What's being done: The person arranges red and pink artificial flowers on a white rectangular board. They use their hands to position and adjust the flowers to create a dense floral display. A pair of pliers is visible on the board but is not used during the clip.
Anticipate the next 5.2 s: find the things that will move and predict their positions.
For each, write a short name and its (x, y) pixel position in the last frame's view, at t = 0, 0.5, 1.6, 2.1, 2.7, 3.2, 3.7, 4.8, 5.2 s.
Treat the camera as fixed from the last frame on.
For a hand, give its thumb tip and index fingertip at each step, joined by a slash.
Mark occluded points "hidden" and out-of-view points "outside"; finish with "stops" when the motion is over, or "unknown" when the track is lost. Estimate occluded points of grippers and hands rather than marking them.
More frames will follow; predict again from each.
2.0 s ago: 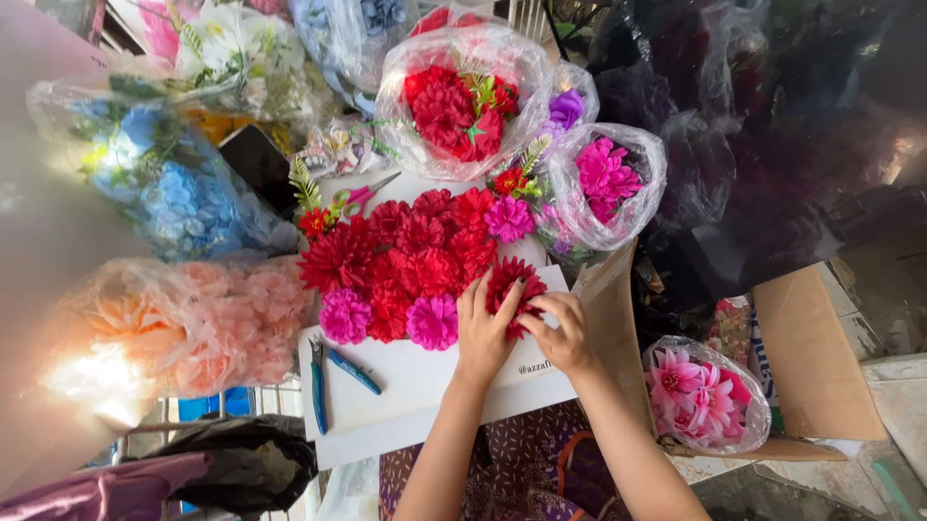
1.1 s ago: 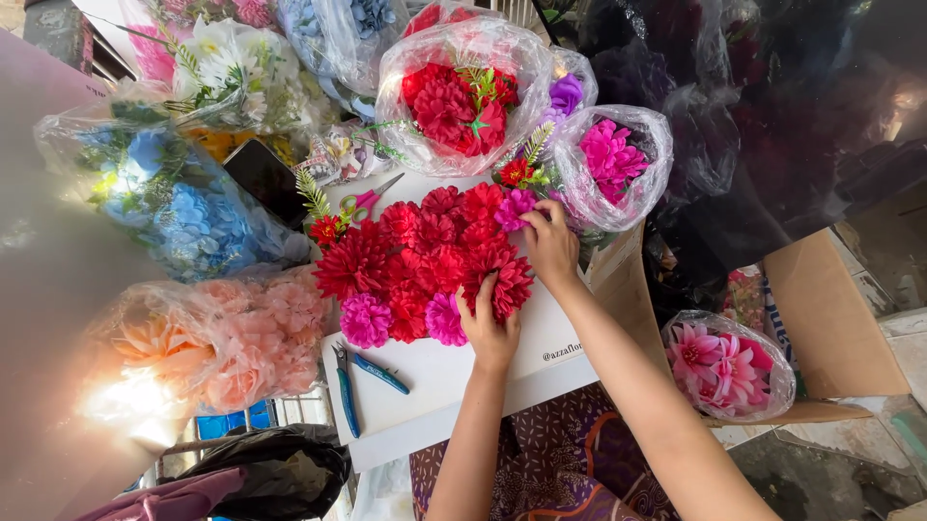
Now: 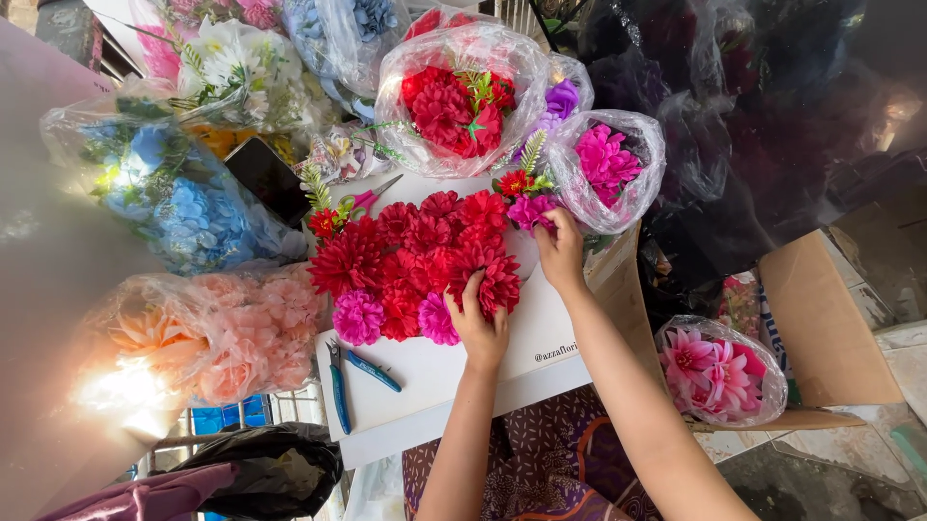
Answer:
magenta carnation flower head: (532, 211) (530, 261) (536, 262) (541, 260) (545, 259) (528, 273) (537, 268) (541, 255) (531, 259)
large dark red dahlia head: (488, 281) (489, 282) (492, 259) (521, 218) (527, 223) stops
left hand: (492, 295)/(480, 270) (493, 294)/(477, 274) (498, 279)/(485, 264) (521, 243)/(516, 232) (540, 248)/(511, 225) (499, 273)/(484, 259) (452, 326)/(450, 320) (431, 324)/(411, 315) (428, 325)/(419, 318)
right hand: (539, 225)/(539, 221) (538, 274)/(531, 258) (532, 278)/(532, 280) (534, 273)/(534, 286) (535, 271)/(537, 279) (540, 276)/(542, 276) (552, 286)/(528, 274) (548, 270)/(548, 258) (542, 273)/(540, 264)

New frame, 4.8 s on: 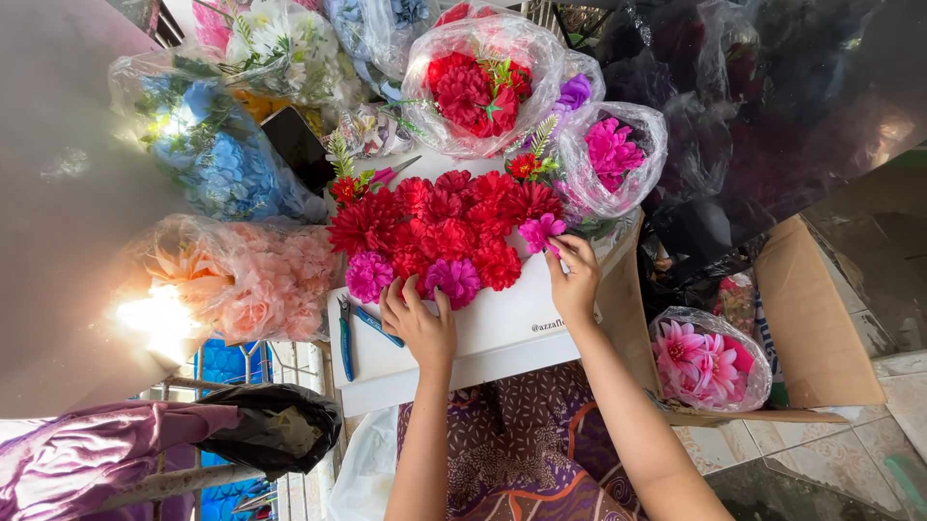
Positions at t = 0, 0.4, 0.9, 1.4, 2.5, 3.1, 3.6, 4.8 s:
magenta carnation flower head: (542, 233) (532, 237) stops
left hand: (434, 290)/(416, 280) (431, 292)/(423, 284) (432, 293)/(426, 285) (433, 293)/(427, 285) (434, 290)/(428, 281) (459, 288)/(448, 270) (436, 290)/(423, 274) (428, 241)/(423, 229)
right hand: (548, 249)/(548, 237) (541, 253)/(540, 242) (534, 260)/(529, 252) (530, 254)/(529, 250) (533, 257)/(526, 252) (509, 285)/(518, 261) (509, 284)/(523, 246) (517, 285)/(536, 244)

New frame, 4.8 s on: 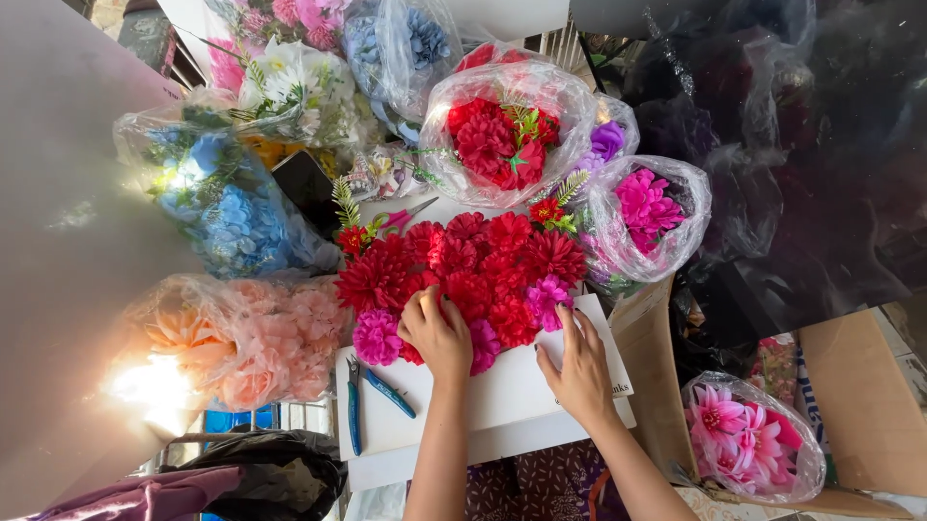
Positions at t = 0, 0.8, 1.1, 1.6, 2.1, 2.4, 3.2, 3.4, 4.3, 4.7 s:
left hand: (443, 300)/(437, 289) (471, 301)/(473, 313) (463, 304)/(463, 284) (467, 298)/(467, 301) (355, 387)/(351, 376) (415, 412)/(369, 405) (376, 429)/(354, 407) (375, 429)/(355, 408) (369, 386)/(407, 358) (352, 399)/(387, 369)
right hand: (538, 348)/(558, 305) (539, 347)/(555, 305) (538, 347)/(555, 307) (539, 346)/(553, 307) (548, 349)/(548, 328) (530, 377)/(515, 372) (410, 377)/(375, 356) (403, 376)/(361, 367) (417, 413)/(412, 382) (415, 407)/(416, 375)

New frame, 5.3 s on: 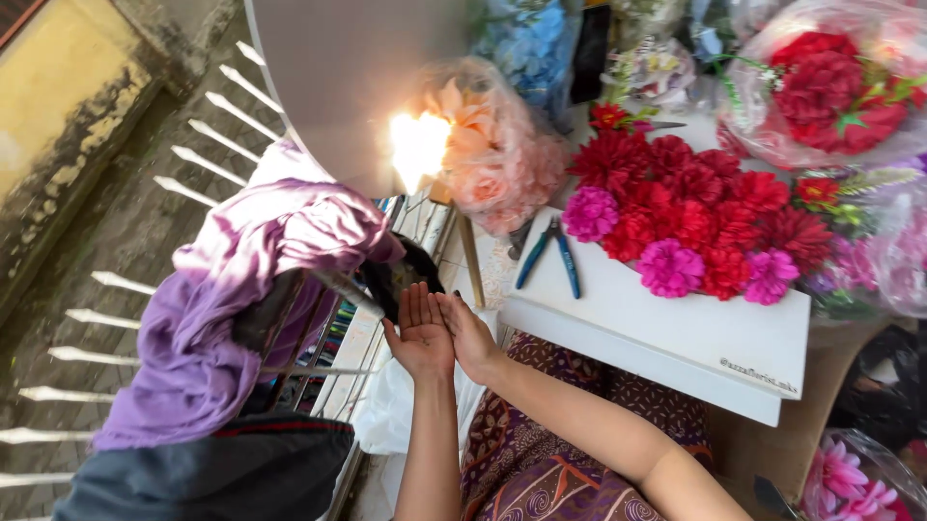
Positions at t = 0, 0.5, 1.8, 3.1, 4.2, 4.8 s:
magenta carnation flower head: (769, 275) (769, 275) (769, 275) (769, 275) (761, 293) (821, 318)
red carnation flower head: (724, 271) (724, 271) (724, 271) (724, 271) (724, 271) (777, 253)
left hand: (383, 318)/(404, 293) (334, 306)/(377, 304) (560, 276)/(582, 257) (689, 235)/(678, 214) (715, 282)/(716, 268) (755, 254)/(750, 250)
right hand: (455, 298)/(432, 292) (428, 276)/(402, 284) (567, 279)/(552, 247) (738, 310)/(736, 278) (776, 295)/(807, 298) (843, 327)/(858, 334)

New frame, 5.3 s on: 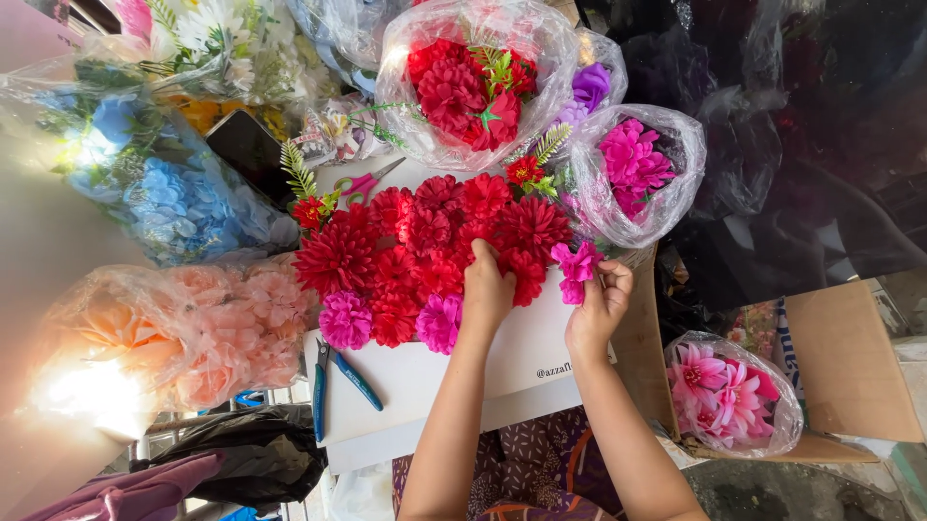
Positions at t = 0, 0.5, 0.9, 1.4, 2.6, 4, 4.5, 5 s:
magenta carnation flower head: (575, 269) (510, 288) (487, 301) stops
magenta carnation flower head: (345, 320) (345, 320) (345, 320) (345, 320) (348, 314) (367, 318) (403, 312) (387, 307)
red carnation flower head: (392, 318) (392, 318) (392, 318) (392, 318) (392, 318) (418, 290) (431, 286) (417, 295)
left hand: (507, 276)/(495, 258) (516, 292)/(502, 276) (472, 303)/(471, 298) (480, 303)/(473, 295) (355, 327)/(329, 313) (354, 323)/(353, 327) (397, 319)/(386, 309) (379, 313)/(372, 295)
right hand: (594, 267)/(605, 267) (534, 283)/(544, 277) (529, 279)/(525, 272) (525, 283)/(520, 277) (507, 297)/(496, 298) (436, 296)/(429, 289) (447, 292)/(442, 286) (429, 298)/(428, 298)

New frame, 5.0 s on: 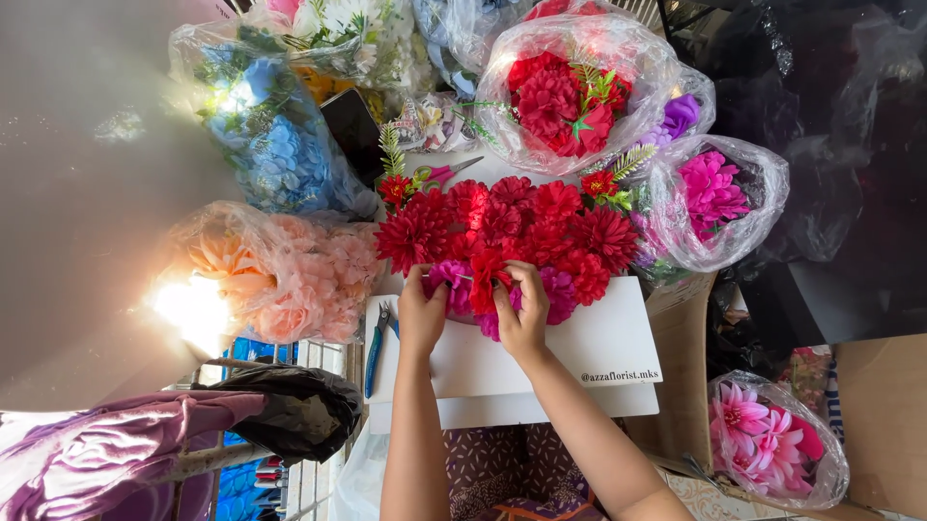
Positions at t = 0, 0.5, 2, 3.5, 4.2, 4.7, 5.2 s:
red carnation flower head: (488, 275) (485, 278) (424, 291) (423, 287) (421, 286) (405, 294) (405, 294)
left hand: (442, 289)/(438, 272) (454, 296)/(448, 279) (407, 290)/(410, 290) (410, 282)/(411, 279) (409, 283)/(396, 272) (461, 257)/(445, 253) (445, 254)/(439, 255)
right hand: (498, 279)/(497, 279) (498, 281)/(497, 279) (474, 291)/(461, 294) (468, 291)/(471, 271) (476, 281)/(474, 263) (484, 277)/(488, 245) (483, 279)/(491, 245)

